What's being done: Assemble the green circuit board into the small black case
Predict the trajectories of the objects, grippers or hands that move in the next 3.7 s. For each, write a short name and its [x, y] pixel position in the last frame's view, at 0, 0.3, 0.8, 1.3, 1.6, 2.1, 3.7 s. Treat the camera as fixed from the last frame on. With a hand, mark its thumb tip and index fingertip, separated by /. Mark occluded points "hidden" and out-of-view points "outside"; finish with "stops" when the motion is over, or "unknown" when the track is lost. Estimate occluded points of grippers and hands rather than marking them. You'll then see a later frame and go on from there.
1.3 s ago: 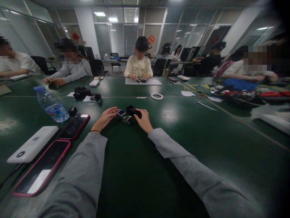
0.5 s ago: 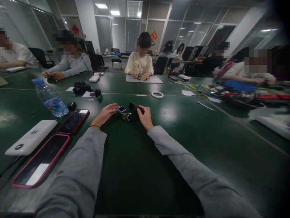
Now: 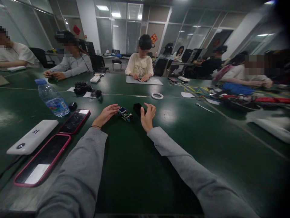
green circuit board: [125, 114] [125, 115] [127, 114] [128, 113] [129, 112] [130, 112] [131, 113]
right hand: [142, 108]/[144, 104] [126, 122]/[125, 114] [130, 115]/[129, 112] [130, 119]/[129, 113] [133, 113]/[134, 111] [135, 112]/[134, 111] unknown

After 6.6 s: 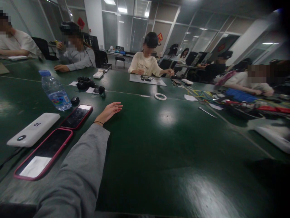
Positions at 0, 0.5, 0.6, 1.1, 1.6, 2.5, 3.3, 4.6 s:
green circuit board: hidden hidden hidden [162, 112] [131, 110] [131, 109] [131, 113] hidden
small black case: [273, 174] [192, 130] [185, 126] [162, 113] [131, 112] stops
left hand: [119, 108]/[120, 103] [119, 108]/[120, 103] [119, 108]/[121, 103] [119, 108]/[121, 103] [124, 108]/[125, 106] [126, 111]/[125, 106] [126, 115]/[128, 106] [127, 114]/[127, 105]

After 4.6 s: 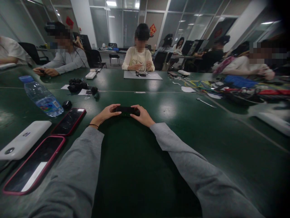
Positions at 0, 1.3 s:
right hand: [131, 115]/[132, 107] [77, 132]/[75, 122]

